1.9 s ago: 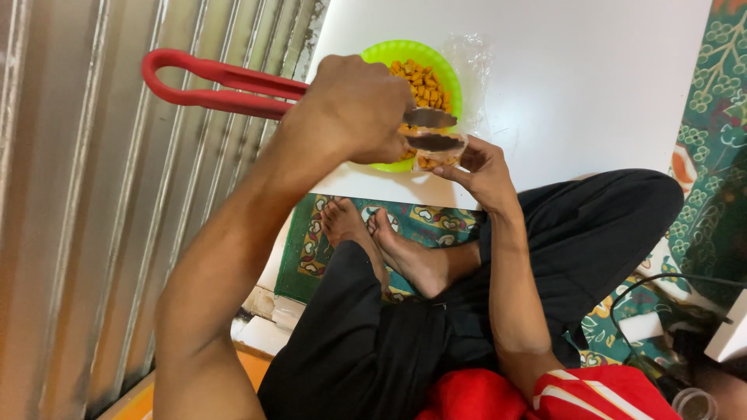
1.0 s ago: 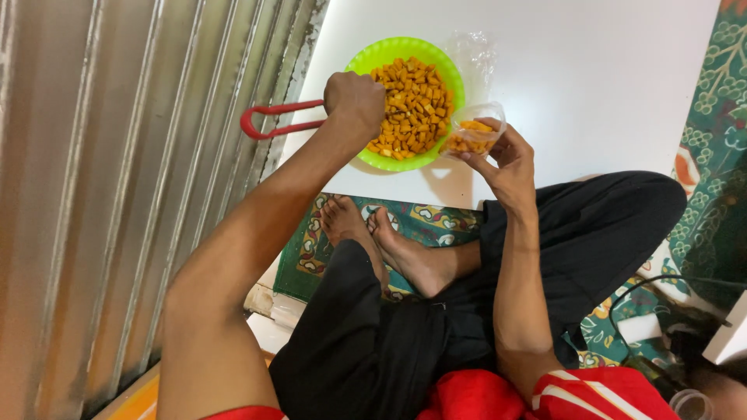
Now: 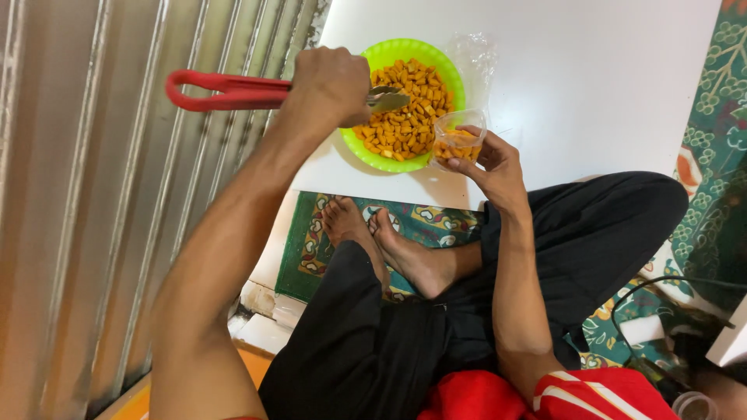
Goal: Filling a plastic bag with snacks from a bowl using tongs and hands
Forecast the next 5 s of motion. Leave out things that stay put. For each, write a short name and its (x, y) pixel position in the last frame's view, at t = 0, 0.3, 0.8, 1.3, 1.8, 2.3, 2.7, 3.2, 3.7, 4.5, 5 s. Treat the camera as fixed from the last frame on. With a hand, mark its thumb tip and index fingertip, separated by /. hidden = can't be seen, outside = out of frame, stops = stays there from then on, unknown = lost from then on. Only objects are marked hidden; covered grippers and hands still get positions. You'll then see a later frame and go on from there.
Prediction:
red-handled metal tongs: (289, 94) (294, 94) (303, 102) (322, 115) (332, 118) (291, 94) (284, 93) (300, 106) (384, 98) (392, 109) (392, 109)
clear plastic bag of orange snacks: (459, 140) (453, 143) (450, 145) (483, 134) (472, 136) (471, 137) (459, 140) (455, 144) (480, 134) (523, 133) (503, 169)
left hand: (366, 109)/(349, 95) (388, 115)/(406, 102) (391, 137)/(418, 109) (373, 134)/(362, 126) (380, 125)/(377, 125) (366, 128)/(354, 113) (385, 127)/(388, 111) (391, 136)/(399, 121) (427, 88)/(382, 39) (501, 168)/(504, 105) (494, 193)/(506, 161)
right hand: (449, 162)/(457, 130) (445, 162)/(451, 131) (441, 164)/(449, 133) (474, 153)/(488, 119) (461, 156)/(478, 117) (461, 153)/(472, 123) (447, 159)/(456, 128) (442, 163)/(452, 130) (478, 146)/(491, 109) (522, 143)/(547, 109) (528, 154)/(500, 155)

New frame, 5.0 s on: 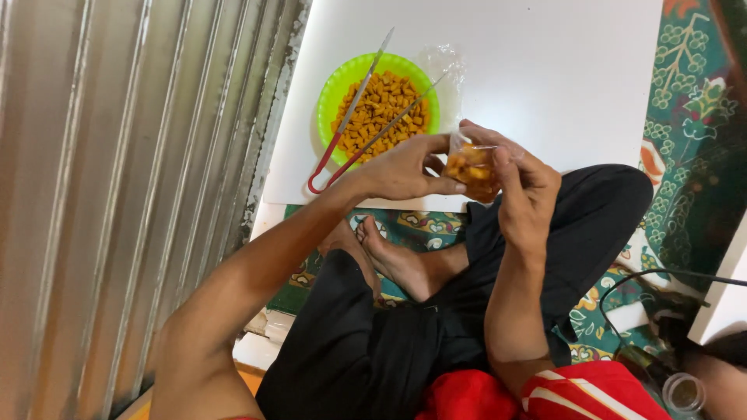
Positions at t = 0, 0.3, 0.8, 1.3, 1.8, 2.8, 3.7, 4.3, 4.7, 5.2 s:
clear plastic bag of orange snacks: (475, 166) (474, 163) (465, 167) (465, 165) (463, 167) (473, 154) (465, 155) (468, 160) (459, 164) (455, 177)
left hand: (469, 189)/(479, 160) (479, 158)/(480, 158) (467, 140)/(458, 156) (461, 137)/(461, 128) (467, 156)/(458, 123) (463, 176)/(452, 160) (464, 148)/(461, 133) (473, 163)/(466, 134) (455, 143)/(455, 136) (460, 147)/(460, 150)
right hand: (494, 149)/(470, 151) (510, 138)/(480, 146) (503, 140)/(478, 110) (484, 143)/(483, 132) (485, 154)/(481, 144) (492, 147)/(494, 125) (496, 145)/(492, 125) (513, 143)/(501, 126) (496, 142)/(489, 134) (497, 143)/(483, 140)

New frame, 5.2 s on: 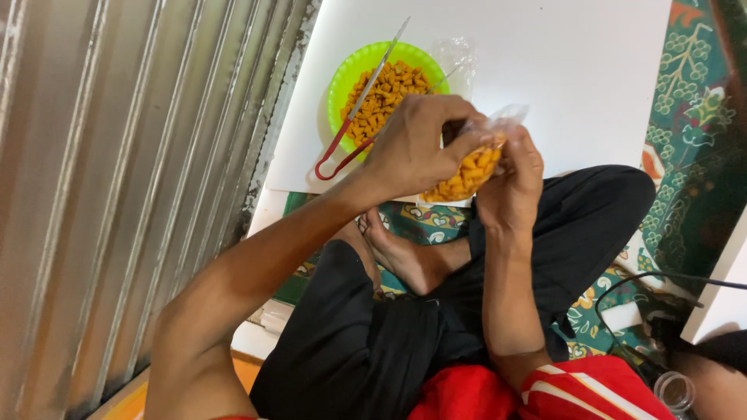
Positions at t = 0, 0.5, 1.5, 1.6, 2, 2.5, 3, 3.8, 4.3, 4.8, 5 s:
clear plastic bag of orange snacks: (473, 161) (464, 163) (472, 159) (477, 162) (489, 142) (490, 148) (488, 137) (490, 145) (494, 138) (492, 96) (486, 99)
left hand: (484, 128)/(482, 132) (475, 128)/(474, 131) (476, 134)/(470, 128) (488, 139)/(478, 135) (496, 154)/(465, 150) (488, 150)/(464, 159) (484, 146)/(483, 137) (479, 167)/(483, 139) (489, 148)/(475, 143) (471, 114)/(437, 147) (466, 131)/(468, 148)
right hand: (515, 130)/(501, 127) (487, 140)/(491, 139) (500, 125)/(498, 116) (504, 125)/(500, 115) (527, 123)/(514, 107) (514, 131)/(516, 123) (533, 123)/(505, 105) (527, 164)/(514, 94) (541, 97)/(510, 81) (514, 38)/(483, 42) (502, 39)/(476, 46)

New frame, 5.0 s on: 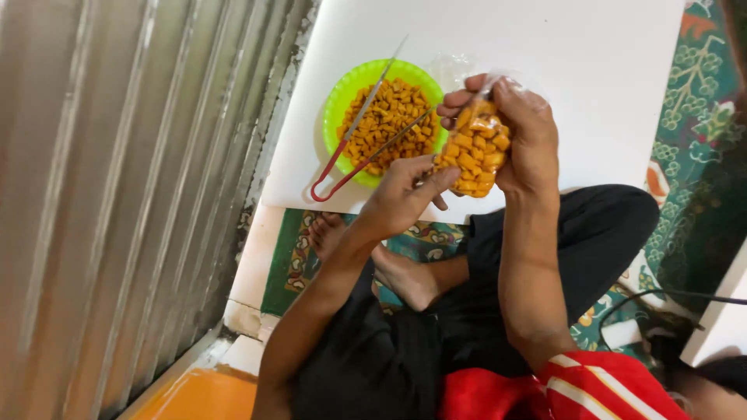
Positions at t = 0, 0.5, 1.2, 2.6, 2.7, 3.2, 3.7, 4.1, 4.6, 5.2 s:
clear plastic bag of orange snacks: (479, 141) (470, 136) (461, 136) (448, 146) (447, 148) (447, 153) (454, 153) (454, 154) (440, 156) (439, 155)
left hand: (457, 173)/(459, 187) (462, 173)/(456, 170) (473, 180)/(462, 165) (450, 171)/(455, 157) (451, 174)/(456, 172) (451, 181)/(452, 179) (438, 173)/(442, 189) (439, 174)/(429, 198) (446, 179)/(443, 173) (443, 178)/(440, 173)
right hand: (495, 84)/(468, 87) (495, 77)/(467, 80) (478, 79)/(454, 85) (462, 90)/(440, 95) (462, 94)/(439, 99) (451, 102)/(431, 109) (465, 94)/(440, 100) (466, 94)/(437, 100) (452, 102)/(427, 108) (448, 103)/(421, 111)

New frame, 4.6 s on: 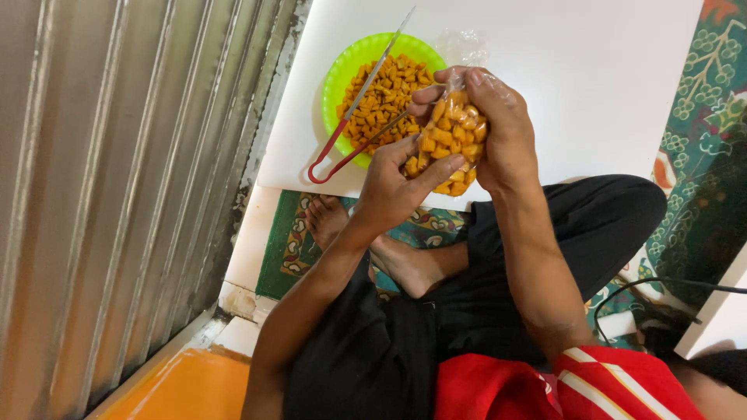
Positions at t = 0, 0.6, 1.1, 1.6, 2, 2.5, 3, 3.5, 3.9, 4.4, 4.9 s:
clear plastic bag of orange snacks: (452, 135) (450, 134) (449, 133) (456, 137) (457, 137) (460, 137) (459, 144) (462, 143) (463, 140) (445, 146) (441, 149)
left hand: (457, 160)/(453, 154) (454, 159)/(450, 154) (451, 158)/(452, 155) (463, 161)/(451, 160) (446, 148)/(428, 168) (446, 149)/(422, 171) (440, 143)/(430, 163) (447, 152)/(430, 167) (443, 153)/(435, 162) (445, 155)/(436, 154) (443, 154)/(435, 155)
right hand: (468, 75)/(439, 82) (463, 76)/(433, 86) (463, 76)/(435, 85) (473, 73)/(444, 83) (471, 79)/(445, 88) (473, 76)/(446, 88) (460, 99)/(446, 82) (470, 88)/(453, 87) (474, 81)/(455, 81) (451, 92)/(437, 96) (453, 95)/(433, 100)

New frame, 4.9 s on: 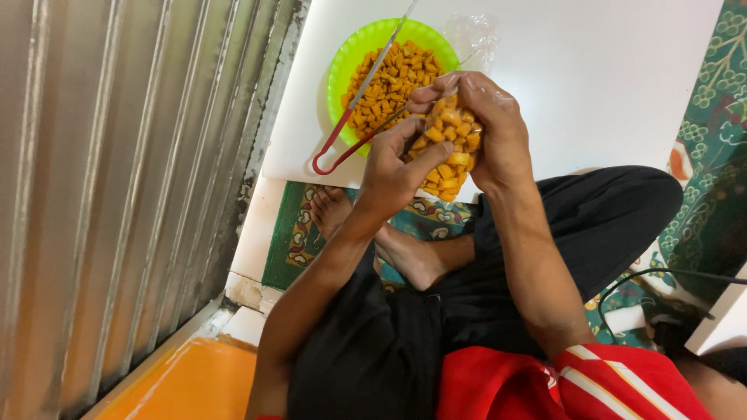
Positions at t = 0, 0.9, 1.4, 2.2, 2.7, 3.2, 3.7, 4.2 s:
left hand: (449, 145)/(441, 146) (449, 147)/(444, 141) (466, 156)/(465, 142) (469, 169)/(463, 148) (472, 167)/(461, 156) (468, 150)/(462, 150) (465, 143)/(465, 137) (453, 142)/(464, 150)
right hand: (460, 83)/(439, 89) (461, 80)/(437, 85) (460, 73)/(438, 83) (463, 71)/(439, 81) (453, 75)/(429, 85) (457, 75)/(423, 78) (460, 70)/(430, 78) (468, 67)/(435, 75)

